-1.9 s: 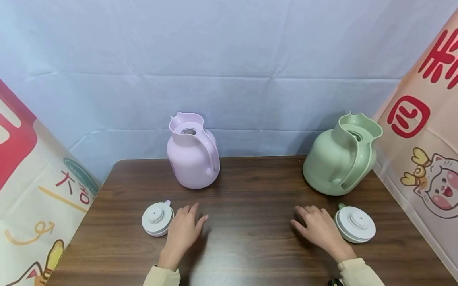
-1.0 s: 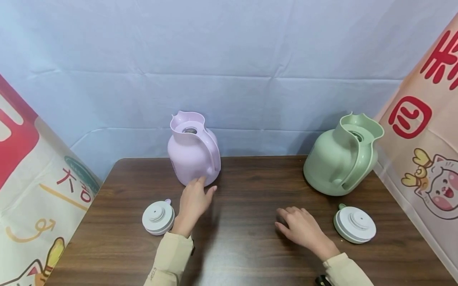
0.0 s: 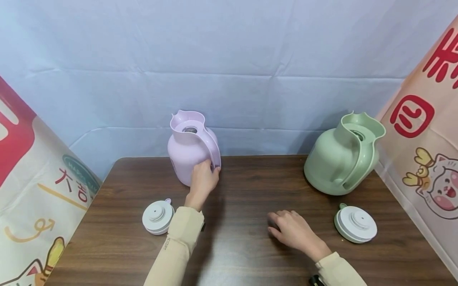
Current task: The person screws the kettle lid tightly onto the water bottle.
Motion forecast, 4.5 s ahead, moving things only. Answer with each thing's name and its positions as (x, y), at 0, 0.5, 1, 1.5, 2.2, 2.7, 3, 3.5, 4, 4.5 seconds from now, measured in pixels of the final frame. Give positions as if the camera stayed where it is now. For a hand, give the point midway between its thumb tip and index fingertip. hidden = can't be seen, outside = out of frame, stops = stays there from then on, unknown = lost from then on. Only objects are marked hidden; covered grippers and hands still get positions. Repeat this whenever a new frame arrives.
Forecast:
lavender thermos kettle: (194, 153) (194, 154) (194, 154) (196, 155) (199, 157) (206, 164) (211, 168) (217, 173) (226, 180) (235, 185)
left hand: (222, 168) (220, 169) (217, 172) (214, 176) (215, 182) (219, 192) (220, 198) (226, 207) (234, 217) (241, 225)
right hand: (273, 221) (272, 224) (272, 223) (271, 222) (270, 219) (266, 211) (265, 209) (265, 208) (267, 202) (271, 201)

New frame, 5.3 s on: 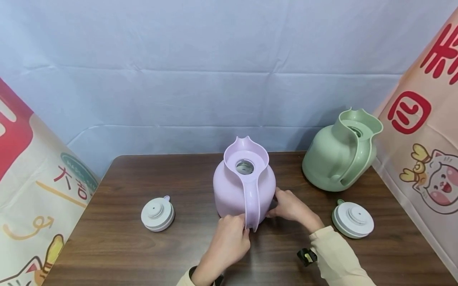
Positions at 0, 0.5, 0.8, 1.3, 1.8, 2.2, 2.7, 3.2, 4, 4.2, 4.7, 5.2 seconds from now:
left hand: (251, 231) (254, 230) (255, 232) (244, 228) (224, 221) (202, 214) (182, 203) (175, 208) (167, 210) stops
right hand: (273, 205) (275, 210) (277, 214) (274, 223) (266, 227) (263, 226) (261, 226) (257, 229) (257, 229) (258, 229) (258, 229) (254, 226)

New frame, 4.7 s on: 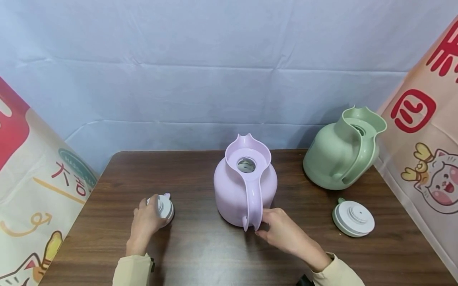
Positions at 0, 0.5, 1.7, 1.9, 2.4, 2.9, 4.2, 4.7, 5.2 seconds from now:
lavender and white kettle lid: (160, 210) (160, 210) (161, 210) (161, 210) (161, 211) (166, 202) (177, 185) (179, 172) (186, 155)
left hand: (167, 208) (167, 208) (169, 207) (168, 207) (166, 208) (169, 202) (181, 184) (182, 172) (187, 157)

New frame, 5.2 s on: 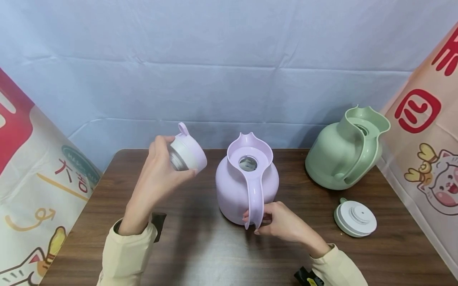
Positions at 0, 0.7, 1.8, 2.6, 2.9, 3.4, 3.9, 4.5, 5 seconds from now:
lavender and white kettle lid: (188, 153) (207, 129) (249, 136) (254, 146) (254, 148) (254, 148) (254, 148) (252, 150) (250, 150)
left hand: (189, 155) (209, 129) (250, 136) (254, 143) (254, 145) (254, 146) (254, 149) (254, 144) (241, 149)

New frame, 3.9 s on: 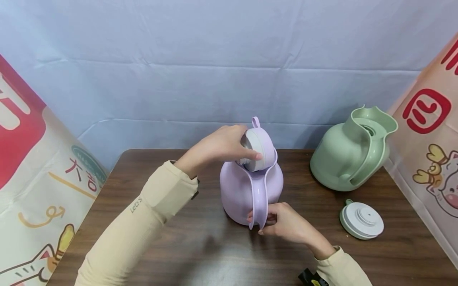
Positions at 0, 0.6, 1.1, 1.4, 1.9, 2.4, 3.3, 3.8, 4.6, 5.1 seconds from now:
left hand: (259, 150) (259, 144) (246, 149) (247, 136) (248, 134) (240, 141) (230, 144) (233, 147) (230, 147) (235, 146)

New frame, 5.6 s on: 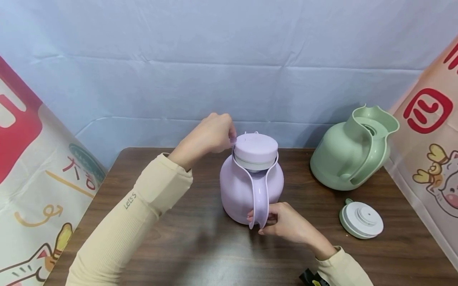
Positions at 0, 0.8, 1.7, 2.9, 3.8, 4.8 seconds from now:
left hand: (235, 144) (233, 146) (235, 145) (236, 151) (242, 138) (245, 137)

